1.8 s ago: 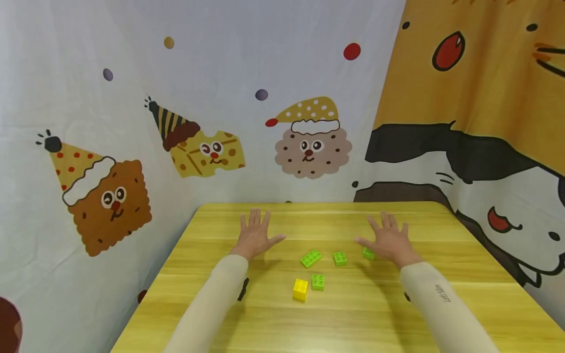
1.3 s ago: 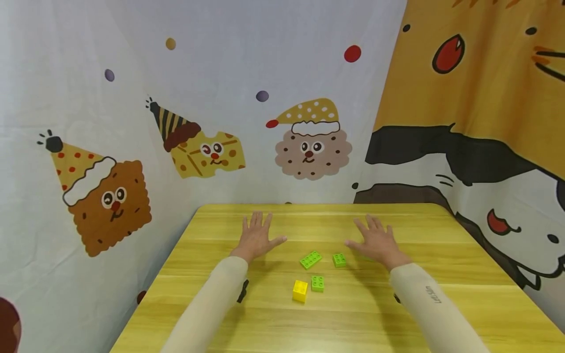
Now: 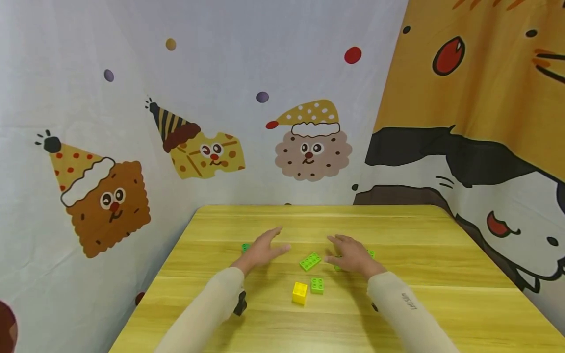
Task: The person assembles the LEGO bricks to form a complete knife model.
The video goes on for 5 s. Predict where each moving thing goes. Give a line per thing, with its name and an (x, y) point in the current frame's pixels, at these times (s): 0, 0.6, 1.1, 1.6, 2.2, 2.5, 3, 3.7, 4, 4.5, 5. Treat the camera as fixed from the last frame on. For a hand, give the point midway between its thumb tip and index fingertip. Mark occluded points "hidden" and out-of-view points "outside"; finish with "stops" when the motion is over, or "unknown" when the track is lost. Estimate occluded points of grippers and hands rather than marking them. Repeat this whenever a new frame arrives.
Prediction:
yellow square LEGO brick: (299, 293) (299, 293) (299, 293) (299, 293) (300, 293) (300, 288) (302, 276) (305, 269) (305, 269) (305, 271) (306, 273)
long lime green LEGO brick: (310, 262) (310, 262) (310, 262) (310, 261) (310, 262) (309, 262) (312, 255) (313, 249) (310, 253) (308, 258) (306, 261)
left hand: (288, 237) (296, 256) (300, 278) (301, 290) (301, 293) (302, 289) (304, 278) (307, 272) stops
right hand: (328, 248) (320, 254) (316, 257) (314, 260) (315, 262) (317, 263) (319, 255) (320, 251) (318, 254) (314, 260) (310, 264)

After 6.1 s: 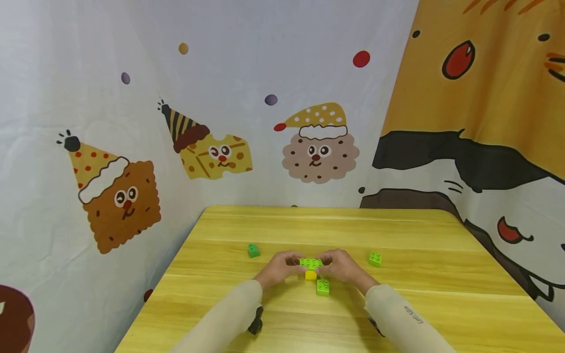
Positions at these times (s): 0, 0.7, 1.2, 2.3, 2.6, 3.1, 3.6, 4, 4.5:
right hand: (315, 268) (316, 267) (316, 266) (317, 266) (317, 265) (323, 261) (340, 247) (358, 241) (375, 242)

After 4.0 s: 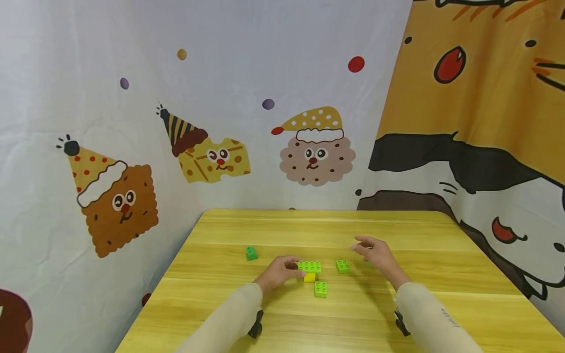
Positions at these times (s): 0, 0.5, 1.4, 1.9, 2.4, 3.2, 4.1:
small lime green LEGO brick: (373, 260) (373, 260) (372, 260) (373, 259) (371, 259) (345, 249) (323, 255)
right hand: (355, 243) (372, 244) (379, 257) (378, 260) (376, 260) (348, 251) (326, 256)

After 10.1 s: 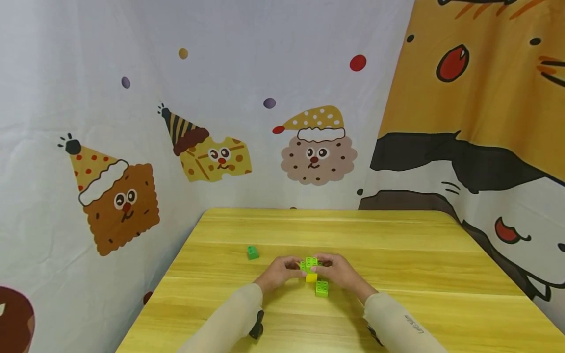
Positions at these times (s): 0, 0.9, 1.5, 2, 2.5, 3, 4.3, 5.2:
small lime green LEGO brick: hidden hidden (344, 268) (344, 268) (343, 266) (343, 266) (344, 263) (338, 257)
right hand: (312, 264) (320, 260) (335, 251) (349, 255) (350, 260) (347, 264) (348, 264) (341, 259)

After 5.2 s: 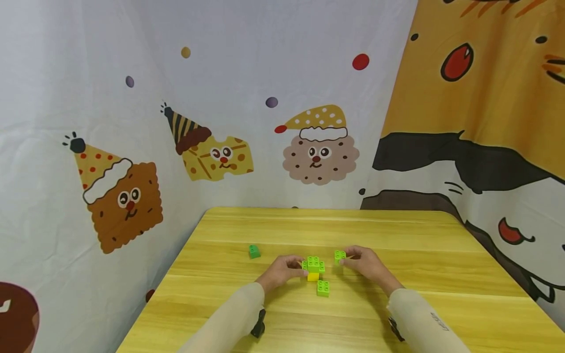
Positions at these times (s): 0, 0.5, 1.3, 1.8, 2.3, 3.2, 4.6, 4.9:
small lime green LEGO brick: (340, 257) (336, 254) (322, 253) (316, 254) stops
right hand: (343, 258) (339, 255) (325, 254) (318, 257) stops

